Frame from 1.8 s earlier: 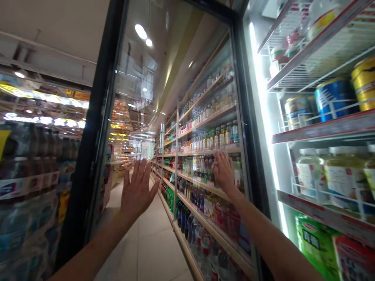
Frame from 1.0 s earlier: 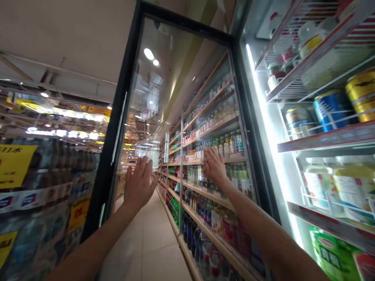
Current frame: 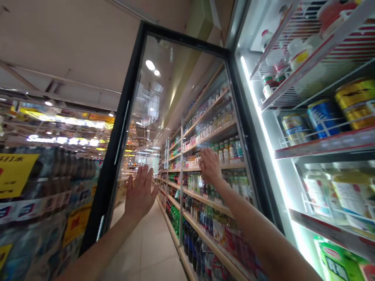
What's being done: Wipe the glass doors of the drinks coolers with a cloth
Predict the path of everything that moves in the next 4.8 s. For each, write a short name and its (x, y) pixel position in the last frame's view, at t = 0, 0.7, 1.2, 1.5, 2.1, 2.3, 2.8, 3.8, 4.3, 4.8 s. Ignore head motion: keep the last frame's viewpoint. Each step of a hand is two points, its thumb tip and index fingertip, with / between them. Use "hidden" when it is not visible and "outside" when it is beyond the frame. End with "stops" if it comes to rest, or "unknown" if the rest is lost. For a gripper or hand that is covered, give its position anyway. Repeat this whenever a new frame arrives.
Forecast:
small grey-white cloth: (205, 159) (179, 161) (166, 168) (166, 151) (128, 183) (136, 172) (157, 176) (203, 181) (216, 194) (234, 219)
left hand: (157, 184)/(153, 167) (157, 184)/(153, 169) (143, 189)/(141, 173) (132, 190)/(133, 172) (102, 191)/(97, 173) (102, 196)/(99, 175) (119, 203)/(118, 182) (176, 216)/(176, 198) (190, 219)/(190, 200) (203, 231)/(204, 212)
right hand: (200, 162)/(198, 153) (178, 170)/(171, 160) (163, 180)/(155, 171) (160, 163)/(156, 153) (120, 202)/(113, 191) (130, 184)/(124, 173) (151, 192)/(145, 181) (197, 194)/(193, 182) (212, 206)/(207, 194) (231, 222)/(226, 207)

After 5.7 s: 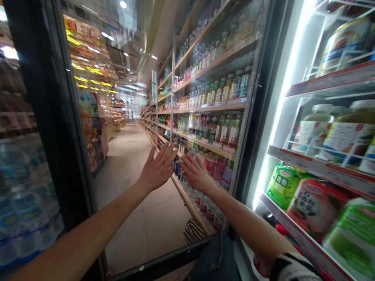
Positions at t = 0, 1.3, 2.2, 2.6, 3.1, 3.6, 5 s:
small grey-white cloth: (190, 162) (129, 184) (124, 192) (163, 167) (183, 148) (188, 152) (226, 147)
left hand: (174, 166)/(179, 150) (98, 201)/(92, 180) (88, 207)/(79, 185) (116, 195)/(111, 174) (147, 179)/(146, 161) (160, 168)/(159, 151) (174, 160)/(175, 143)
right hand: (187, 168)/(181, 159) (128, 196)/(115, 190) (124, 203)/(112, 198) (159, 177)/(150, 171) (176, 163)/(172, 152) (182, 164)/(178, 154) (221, 152)/(222, 141)

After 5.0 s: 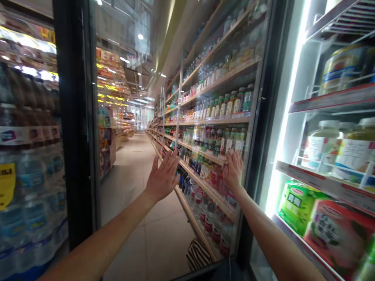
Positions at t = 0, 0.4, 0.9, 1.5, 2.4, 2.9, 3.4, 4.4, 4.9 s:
small grey-white cloth: (231, 161) (233, 155) (212, 154) (231, 141) (224, 132) (221, 129) (227, 129) (176, 135) (175, 134)
left hand: (179, 174)/(181, 157) (173, 167)/(172, 149) (168, 166)/(166, 147) (162, 164)/(159, 146) (147, 148)/(139, 128) (147, 149)/(140, 131) stops
right hand: (226, 166)/(226, 154) (232, 158)/(231, 147) (208, 160)/(205, 149) (227, 141)/(232, 131) (217, 133)/(221, 122) (213, 130)/(218, 118) (218, 129)/(223, 118) (176, 142)/(170, 132) (174, 140)/(167, 131)

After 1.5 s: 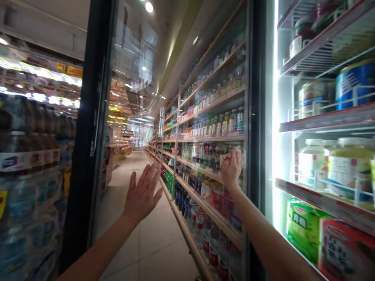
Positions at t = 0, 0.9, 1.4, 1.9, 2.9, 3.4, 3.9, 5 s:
small grey-white cloth: (229, 159) (221, 151) (218, 148) (224, 148) (177, 156) (175, 156) (185, 147) (179, 158)
left hand: (163, 186)/(161, 169) (149, 171)/(143, 153) (149, 172)/(143, 155) (149, 171)/(143, 154) (148, 172)/(143, 154) (147, 174)/(143, 156) (148, 174)/(144, 156) (151, 175)/(145, 156)
right hand: (225, 160)/(228, 149) (215, 153)/(218, 142) (211, 150)/(214, 139) (215, 149)/(219, 138) (176, 164)/(171, 154) (175, 162)/(168, 153) (183, 154)/(177, 144) (179, 166)/(171, 155)

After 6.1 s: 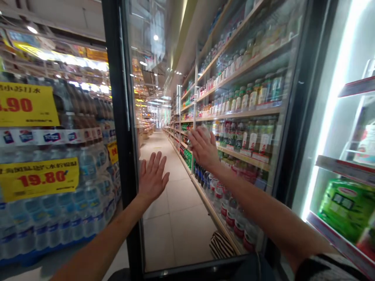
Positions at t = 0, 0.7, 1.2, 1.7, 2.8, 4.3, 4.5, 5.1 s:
small grey-white cloth: (197, 138) (185, 180) (192, 169) (213, 171) (222, 180) (250, 177) (247, 177) (205, 181)
left hand: (169, 172)/(165, 157) (167, 183)/(164, 168) (165, 198)/(164, 182) (165, 205)/(164, 189) (189, 199)/(192, 186) (191, 200)/(192, 186) (192, 200)/(192, 185) (186, 202)/(190, 187)
right hand: (192, 155)/(185, 143) (187, 187)/(178, 182) (191, 183)/(183, 175) (207, 185)/(202, 175) (221, 187)/(219, 175) (248, 179)/(253, 168) (242, 180)/(247, 168) (207, 186)/(202, 175)

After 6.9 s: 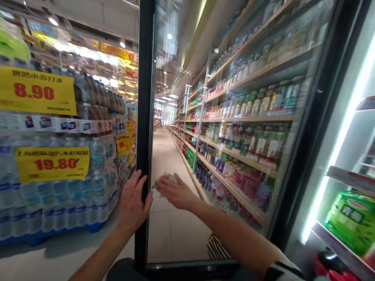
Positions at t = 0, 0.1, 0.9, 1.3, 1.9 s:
small grey-white cloth: (165, 183) (179, 157) (213, 171) (179, 173) (137, 171)
left hand: (150, 190)/(147, 174) (155, 187)/(152, 172) (186, 174)/(185, 159) (187, 173)/(187, 171) (150, 164)/(136, 155)
right hand: (165, 190)/(157, 184) (176, 173)/(169, 164) (209, 178)/(203, 169) (180, 193)/(170, 178) (189, 123)/(191, 132)

